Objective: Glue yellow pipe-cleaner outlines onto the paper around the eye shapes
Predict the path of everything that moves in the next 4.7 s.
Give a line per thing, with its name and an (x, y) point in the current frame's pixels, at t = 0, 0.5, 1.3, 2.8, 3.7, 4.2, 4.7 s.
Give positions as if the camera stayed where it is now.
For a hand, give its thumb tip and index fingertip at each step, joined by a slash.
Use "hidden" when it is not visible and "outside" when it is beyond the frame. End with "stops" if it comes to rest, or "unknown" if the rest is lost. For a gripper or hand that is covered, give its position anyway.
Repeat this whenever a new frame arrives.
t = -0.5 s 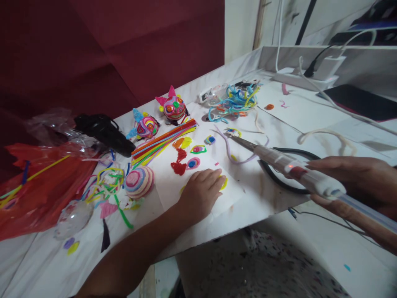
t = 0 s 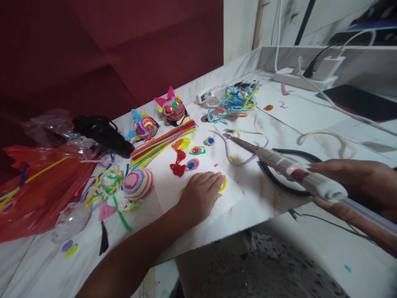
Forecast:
white hot glue gun with orange trigger: hidden (301, 165) (268, 147) (270, 152) (270, 152) (270, 152) hidden
left hand: (221, 193)/(226, 180) (219, 193)/(226, 185) (217, 194)/(226, 186) (207, 182)/(214, 177) (219, 225)/(218, 193) (221, 230)/(218, 193) (220, 227)/(218, 192)

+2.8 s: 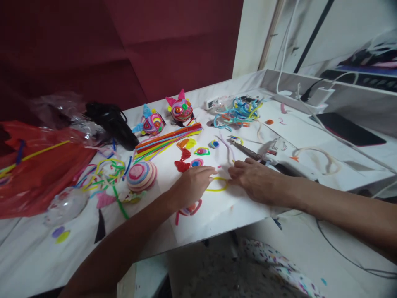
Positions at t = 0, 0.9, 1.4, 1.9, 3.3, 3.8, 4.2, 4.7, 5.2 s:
white hot glue gun with orange trigger: (278, 155) (278, 155) (278, 155) hidden (253, 155) (248, 155) stops
left hand: (213, 179)/(219, 175) (220, 221)/(221, 191) (221, 225)/(220, 191) stops
right hand: (241, 182)/(235, 189) (239, 182)/(237, 190) (246, 173)/(232, 178) unknown

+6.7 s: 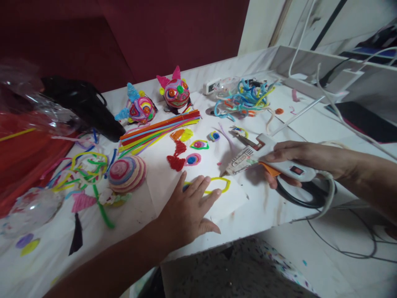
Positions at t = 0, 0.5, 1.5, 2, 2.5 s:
white hot glue gun with orange trigger: (266, 153) (273, 154) (281, 159) (285, 159) (310, 147)
right hand: (261, 161)/(271, 183) (267, 163)/(276, 185) (277, 167)/(286, 190) (281, 164)/(281, 187) (315, 164)/(302, 137)

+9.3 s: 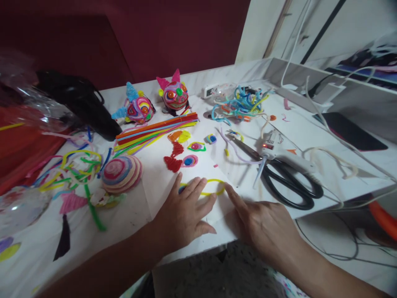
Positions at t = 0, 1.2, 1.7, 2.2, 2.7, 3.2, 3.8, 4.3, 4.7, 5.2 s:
white hot glue gun with orange trigger: (275, 148) (275, 148) (275, 148) (275, 148) (281, 151) (385, 112) (253, 147) (239, 152) stops
right hand: (248, 212)/(227, 186) (261, 245)/(258, 254) (306, 232)/(302, 232) (300, 167)/(286, 159) (298, 162)/(280, 147) (368, 140)/(328, 141) (253, 157)/(257, 170) (241, 161)/(241, 174) (241, 159)/(240, 170) (243, 160)/(244, 171)

